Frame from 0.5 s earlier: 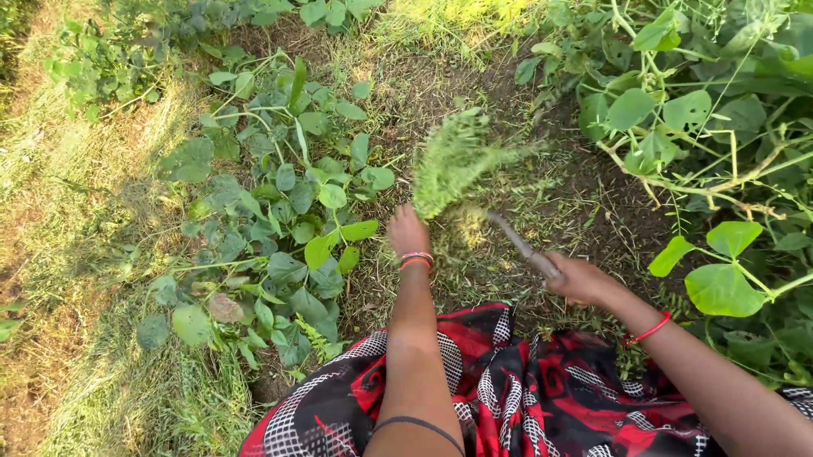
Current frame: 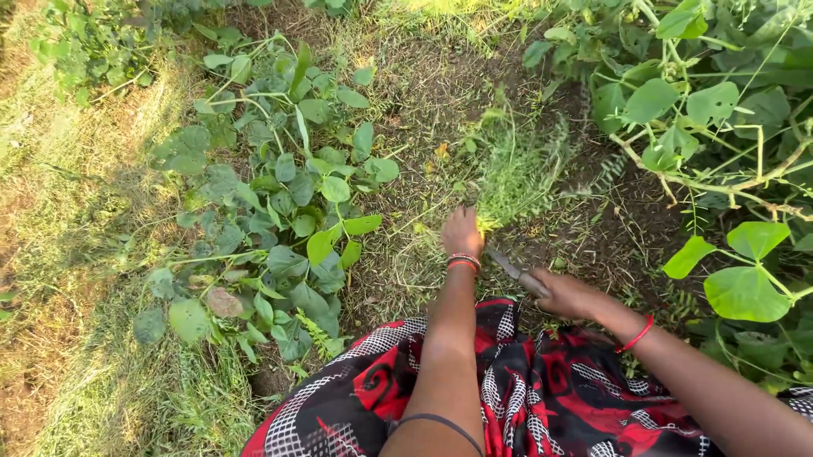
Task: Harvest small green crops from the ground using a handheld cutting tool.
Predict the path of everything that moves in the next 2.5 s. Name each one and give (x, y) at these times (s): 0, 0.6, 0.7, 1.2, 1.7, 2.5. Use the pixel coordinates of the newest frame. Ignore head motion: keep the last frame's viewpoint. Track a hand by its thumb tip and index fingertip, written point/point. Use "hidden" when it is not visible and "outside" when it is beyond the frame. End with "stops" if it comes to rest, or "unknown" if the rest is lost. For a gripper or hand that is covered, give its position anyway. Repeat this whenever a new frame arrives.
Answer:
small metal sickle: (518, 274) (539, 240) (523, 250) (528, 273) (561, 269) (572, 242)
bunch of feathery green plants: (511, 178) (453, 157) (470, 161) (450, 162) (558, 167) (539, 146)
left hand: (475, 229)/(470, 211) (445, 211)/(427, 199) (472, 215)/(445, 202) (443, 219)/(427, 203) (569, 237)/(531, 190) (527, 215)/(510, 197)
right hand: (536, 304)/(530, 276) (555, 278)/(551, 252) (545, 289)/(541, 262) (569, 297)/(546, 274) (559, 291)/(560, 257) (579, 276)/(581, 251)

